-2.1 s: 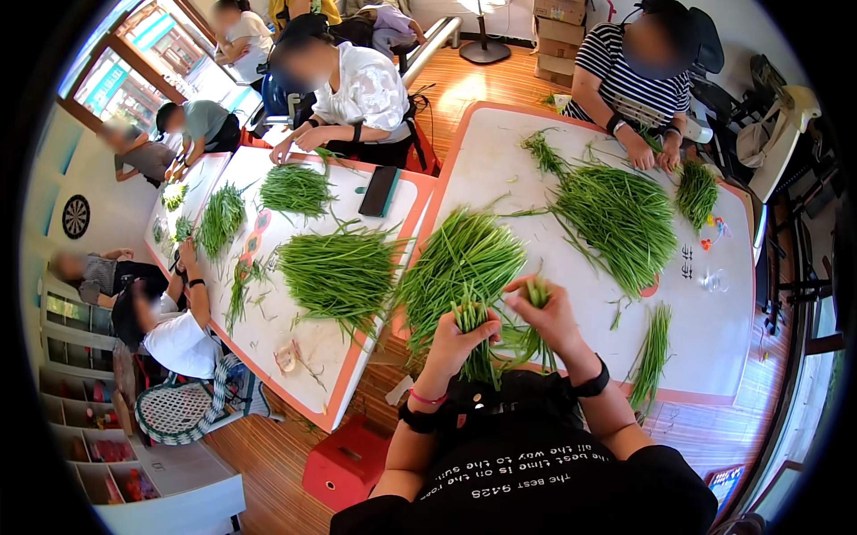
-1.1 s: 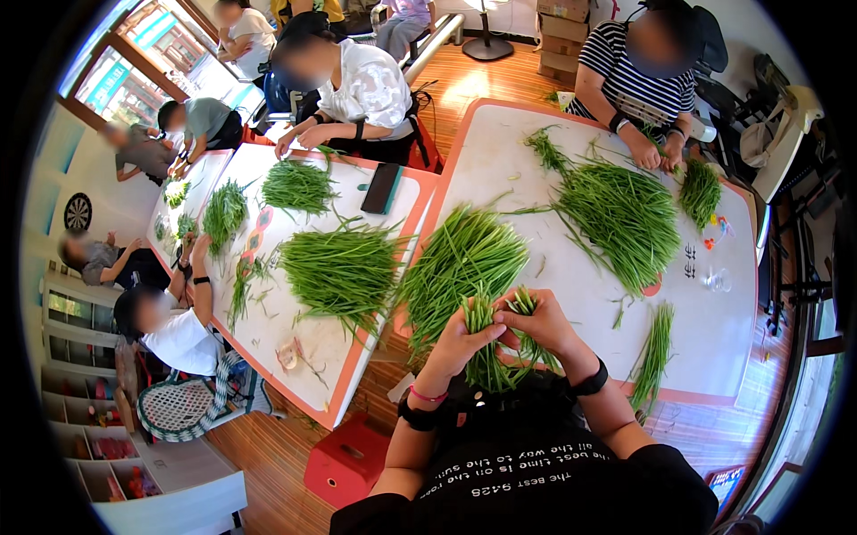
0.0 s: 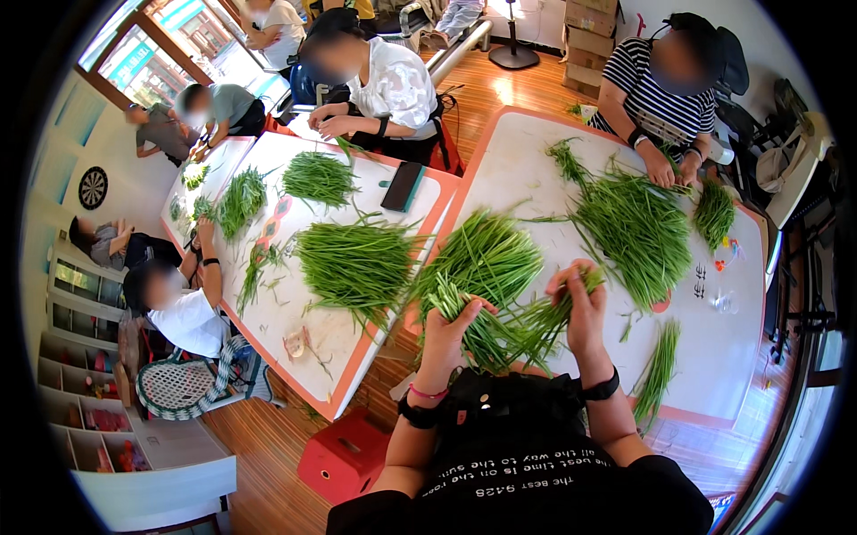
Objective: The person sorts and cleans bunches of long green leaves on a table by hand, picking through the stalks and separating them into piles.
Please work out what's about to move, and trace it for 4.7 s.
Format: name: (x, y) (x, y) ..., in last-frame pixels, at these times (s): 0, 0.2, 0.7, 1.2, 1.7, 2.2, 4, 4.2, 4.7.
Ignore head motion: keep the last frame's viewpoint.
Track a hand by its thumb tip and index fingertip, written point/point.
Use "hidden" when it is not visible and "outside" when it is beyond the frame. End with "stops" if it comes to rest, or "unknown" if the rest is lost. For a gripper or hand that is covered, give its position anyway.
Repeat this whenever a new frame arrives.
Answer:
bunch of green chives: (556, 310) (573, 311) (530, 318) (528, 317) (522, 331) (557, 311) (520, 321) (503, 331) (485, 334)
bunch of green chives: (465, 318) (458, 317) (472, 326) (466, 326) (476, 335) (460, 324) (466, 315) (472, 317) (455, 336)
left hand: (477, 301)/(483, 299) (472, 303)/(473, 298) (492, 317)/(484, 312) (487, 312)/(487, 312) (498, 328)/(497, 319) (481, 313)/(486, 316) (485, 311)/(484, 315) (487, 312)/(484, 317) (476, 335)/(469, 332)
right hand: (576, 269)/(571, 270) (613, 258)/(606, 254) (522, 284)/(518, 289) (535, 278)/(529, 283) (494, 316)/(496, 313) (567, 262)/(562, 264) (531, 276)/(525, 277) (488, 304)/(492, 300) (463, 322)/(470, 317)

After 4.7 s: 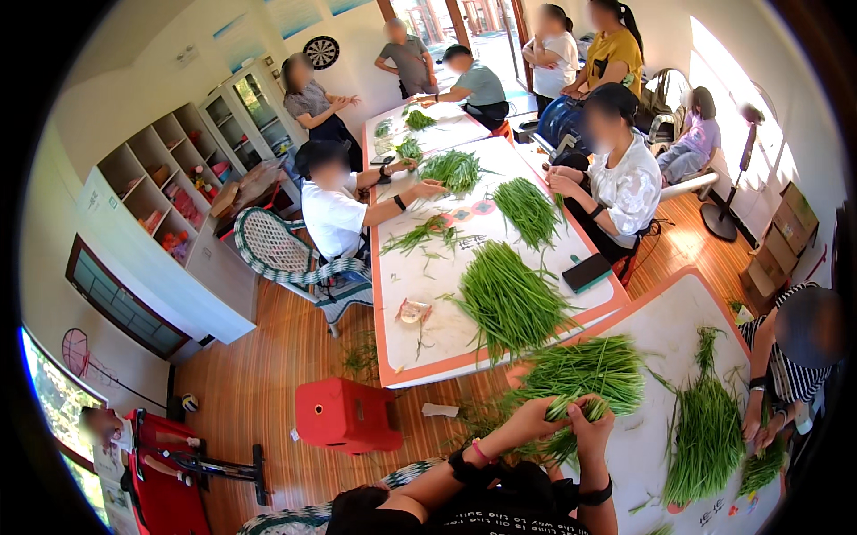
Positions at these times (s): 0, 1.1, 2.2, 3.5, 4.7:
bunch of green chives: (576, 425) (566, 417) (552, 422) (549, 440) (544, 437)
bunch of green chives: (556, 411) (522, 375) (513, 390) (502, 414) (502, 412)
left hand: (570, 421)/(566, 416) (537, 378)/(538, 379) (526, 392)/(538, 389) (519, 413)/(524, 424) (522, 412)/(534, 418)
right hand: (571, 405)/(578, 406) (595, 378)/(592, 379) (579, 397)/(577, 399) (560, 408)/(558, 410) (550, 403)/(549, 404)

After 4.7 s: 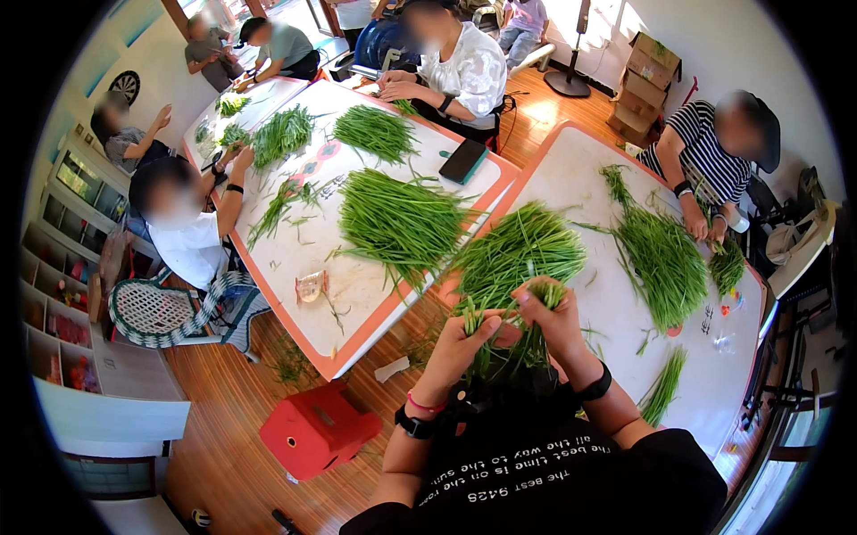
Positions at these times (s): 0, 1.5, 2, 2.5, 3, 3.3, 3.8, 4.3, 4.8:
bunch of green chives: (538, 328) (526, 324) (549, 316) (560, 321) (546, 326) (539, 328) (547, 315) (528, 326) (524, 322)
bunch of green chives: (475, 329) (486, 314) (513, 307) (519, 313) (507, 316) (508, 324) (475, 305) (482, 318) (473, 319)
left hand: (497, 316)/(511, 316) (502, 303)/(509, 282) (529, 300)/(531, 281) (535, 304)/(541, 303) (523, 310)/(522, 321) (520, 321)/(523, 330) (493, 295)/(502, 295) (502, 317)/(511, 327) (494, 316)/(505, 324)
right hand: (523, 290)/(520, 293) (521, 303)/(522, 300) (541, 295)/(541, 297) (561, 285)/(556, 286) (532, 309)/(530, 304) (522, 313)/(520, 304) (555, 271)/(549, 270) (507, 300)/(504, 295) (501, 297)/(502, 292)

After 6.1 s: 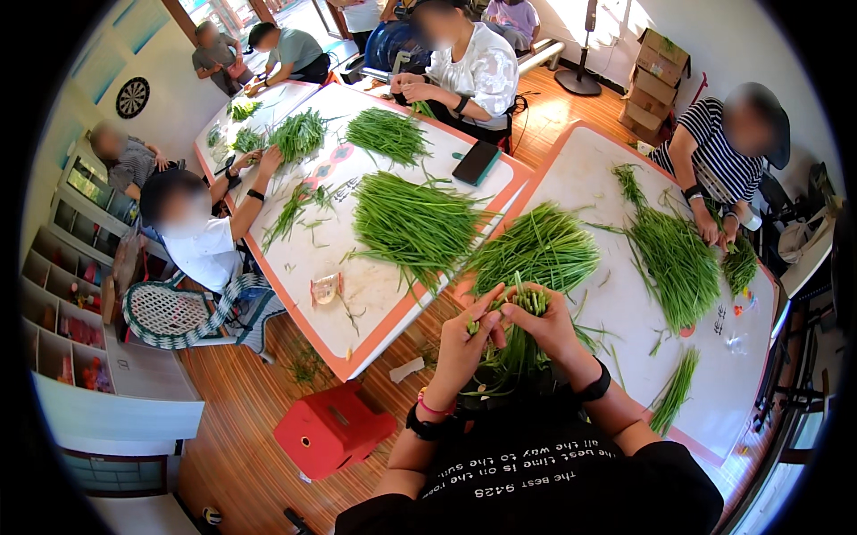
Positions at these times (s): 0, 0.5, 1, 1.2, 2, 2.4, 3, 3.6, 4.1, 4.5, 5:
bunch of green chives: (522, 328) (533, 332) (515, 338) (517, 336) (517, 328) (515, 336) (689, 363) (664, 393) (679, 378) stops
bunch of green chives: (475, 328) (456, 327) (459, 322) (465, 320) hidden hidden hidden hidden hidden hidden hidden
left hand: (496, 313)/(502, 290) (474, 302)/(487, 282) (485, 304)/(498, 284) (489, 309)/(488, 286) (499, 323)/(501, 295) (491, 331)/(495, 299) (546, 356)/(555, 343) (529, 336)/(529, 315) (547, 333)/(545, 312) (558, 311)/(557, 297) (552, 231)/(544, 215)
right hand: (509, 304)/(507, 301) (521, 299)/(519, 298) (499, 310)/(501, 306) (499, 317)/(504, 315) (501, 308)/(500, 306) (493, 327)/(495, 315) (710, 353)/(707, 350) (676, 365)/(683, 367) (672, 346)/(684, 337) (570, 344)/(576, 320) (602, 353)/(610, 340)

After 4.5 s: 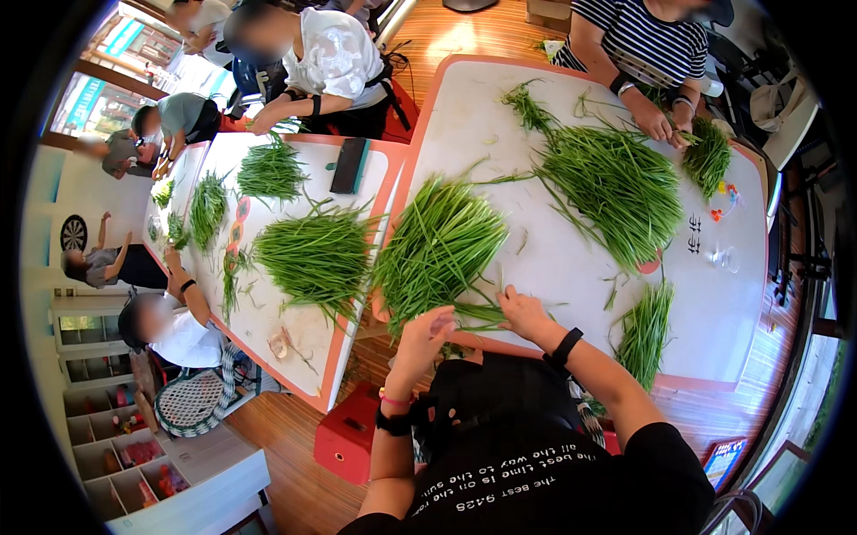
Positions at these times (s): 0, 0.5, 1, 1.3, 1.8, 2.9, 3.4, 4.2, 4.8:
thick bunch of green chives: hidden hidden hidden hidden hidden (432, 243) (436, 242) (412, 259) (416, 316)
left hand: (451, 323)/(449, 306) (446, 208)/(431, 195) (426, 201)/(402, 181) (431, 200)/(410, 190) (443, 197)/(433, 192) (455, 209)/(438, 200) (452, 221)/(443, 207) (414, 243)/(410, 231) (407, 296)/(404, 285)
right hand: (505, 323)/(504, 296) (541, 326)/(547, 310) (551, 325)/(558, 310) (547, 322)/(553, 306) (549, 322)/(555, 308) (542, 323)/(549, 310) (543, 323)/(553, 312) (500, 302)/(495, 277) (459, 311)/(453, 283)

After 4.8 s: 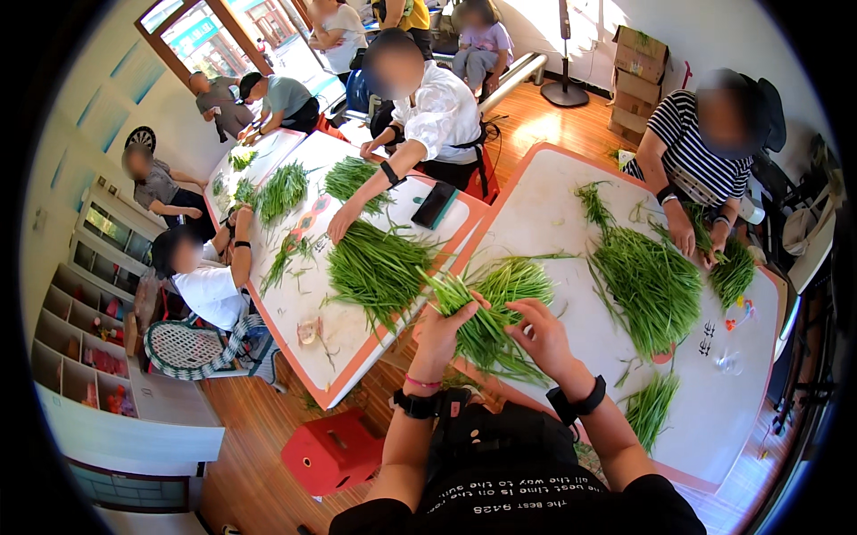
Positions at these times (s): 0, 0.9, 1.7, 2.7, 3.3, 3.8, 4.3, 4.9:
thick bunch of green chives: (475, 324) (481, 345) (470, 345) (431, 345) (419, 352) (421, 358) (432, 365) (414, 364)
left hand: (475, 305)/(475, 297) (494, 355)/(500, 342) (482, 323)/(481, 324) (433, 340)/(436, 332) (404, 344)/(404, 344) (390, 360)/(390, 358) (414, 372)/(410, 370) (379, 365)/(375, 364)
right hand: (508, 333)/(511, 308) (515, 320)/(504, 306) (510, 361)/(512, 353) (539, 322)/(530, 327) (589, 290)/(579, 291) (491, 357)/(482, 355) (517, 325)/(511, 331) (606, 307)/(593, 300)

